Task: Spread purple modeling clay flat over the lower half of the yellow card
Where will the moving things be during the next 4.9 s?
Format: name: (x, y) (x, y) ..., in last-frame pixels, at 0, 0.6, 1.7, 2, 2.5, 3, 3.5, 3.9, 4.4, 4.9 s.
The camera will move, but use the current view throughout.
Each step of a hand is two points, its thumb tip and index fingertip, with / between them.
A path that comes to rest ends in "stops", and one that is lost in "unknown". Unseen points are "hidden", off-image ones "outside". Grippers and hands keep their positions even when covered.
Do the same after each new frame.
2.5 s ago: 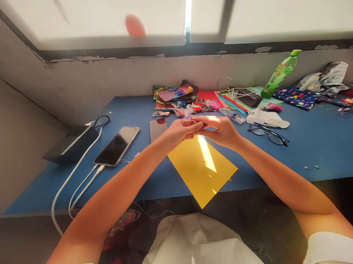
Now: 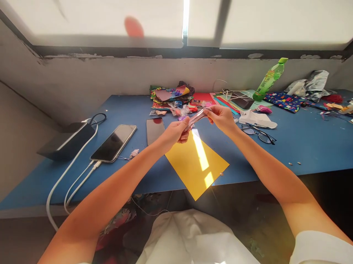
purple modeling clay lump: (196, 117) (194, 128) (202, 144) (225, 151) (215, 145) (206, 139) (197, 134) (193, 128) (191, 136) (201, 129)
yellow card: (196, 164) (196, 164) (194, 157) (191, 157) (195, 153) (197, 151) (185, 162) stops
left hand: (195, 110)/(186, 131) (202, 121)/(193, 136) (199, 146)/(190, 155) (223, 160)/(207, 159) (225, 180)/(219, 180) (232, 181)/(223, 186) (196, 134)/(203, 140) (190, 125)/(194, 137) (195, 128)/(198, 130) (189, 128)/(191, 136)
right hand: (202, 110)/(204, 115) (188, 130)/(191, 134) (186, 133)/(177, 123) (181, 134)/(175, 127) (190, 126)/(188, 125) (194, 120)/(199, 128) (206, 123)/(190, 127) (196, 126)/(189, 127) (193, 140)/(185, 127) (195, 132)/(195, 130)

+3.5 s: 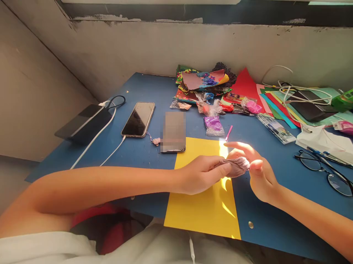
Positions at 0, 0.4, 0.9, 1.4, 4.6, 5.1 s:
purple modeling clay lump: (234, 166) (227, 150) (222, 160) (240, 154) (233, 152) hidden
left hand: (232, 165)/(241, 177) (225, 147)/(225, 161) (234, 157)/(233, 151) (223, 148)/(220, 157) unknown
right hand: (262, 164)/(224, 147) (235, 152)/(222, 146) (222, 163)/(216, 147) (228, 155)/(229, 151) (235, 142)/(239, 163) (227, 167)/(240, 185)

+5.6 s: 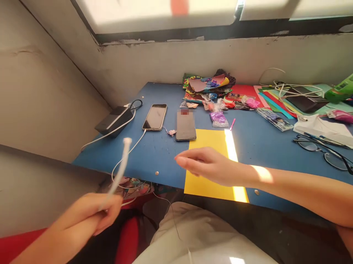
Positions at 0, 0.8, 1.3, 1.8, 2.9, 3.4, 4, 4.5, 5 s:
thick white charging cable: hidden (128, 177) (137, 182) (135, 181) (135, 180) (134, 181) stops
right hand: (174, 164)/(190, 175) (139, 160)/(147, 159) (167, 115)/(167, 119) (162, 108)/(159, 107) (163, 107)/(158, 104) (164, 108)/(159, 105) (161, 106)/(160, 107) stops

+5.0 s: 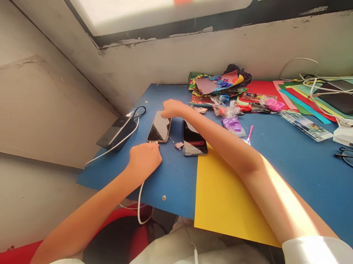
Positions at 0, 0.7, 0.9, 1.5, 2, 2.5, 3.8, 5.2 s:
purple modeling clay lump: hidden (218, 140) (250, 169) (247, 152) (247, 166) (278, 150) (245, 160) (252, 163)
right hand: (165, 115)/(164, 115) (219, 146)/(201, 129) (245, 168)/(245, 146) (254, 146)/(251, 150) (242, 166)/(233, 151) (291, 153)/(271, 154) (252, 150)/(252, 149) (259, 164)/(253, 163)

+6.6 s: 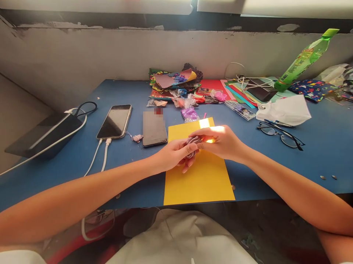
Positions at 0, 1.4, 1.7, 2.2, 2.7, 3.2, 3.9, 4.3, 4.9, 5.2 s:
purple modeling clay lump: (192, 146) (203, 121) (190, 144) (194, 134) (191, 143) (195, 134) (206, 132) (194, 142) (203, 123) (193, 141)
left hand: (206, 141)/(194, 154) (197, 134)/(196, 143) (195, 129)/(197, 144) (197, 130)/(189, 146) (196, 131)/(196, 142) (195, 132)/(191, 143) (205, 147)/(198, 143) (196, 133)/(201, 141) (195, 131)/(193, 144) (193, 125)/(199, 144)
right hand: (192, 142)/(187, 140) (216, 106)/(215, 102) (192, 146)/(181, 127) (196, 127)/(203, 131) (189, 149)/(184, 131) (196, 130)/(203, 131) (206, 131)/(205, 127) (199, 141)/(185, 133) (217, 107)/(213, 106) (196, 138)/(185, 125)

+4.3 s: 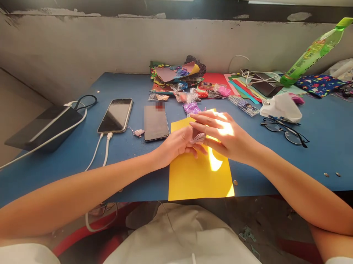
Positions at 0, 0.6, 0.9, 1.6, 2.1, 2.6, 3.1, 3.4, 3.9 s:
purple modeling clay lump: (198, 137) (207, 118) (197, 136) (208, 117) (198, 145) (204, 122) (197, 145) (202, 130) (191, 155)
left hand: (201, 128)/(205, 136) (199, 126)/(196, 140) (197, 120)/(203, 139) (200, 134)/(197, 139) (208, 132)/(201, 148) (201, 127)/(192, 142) (212, 133)/(198, 150) (204, 129)/(191, 145) (209, 137)/(197, 153)
right hand: (203, 136)/(188, 128) (222, 102)/(217, 100) (200, 133)/(189, 119) (225, 101)/(223, 96) (196, 147)/(183, 135) (218, 107)/(215, 110) (195, 141)/(189, 143) (207, 121)/(208, 125) (191, 151)/(181, 146)

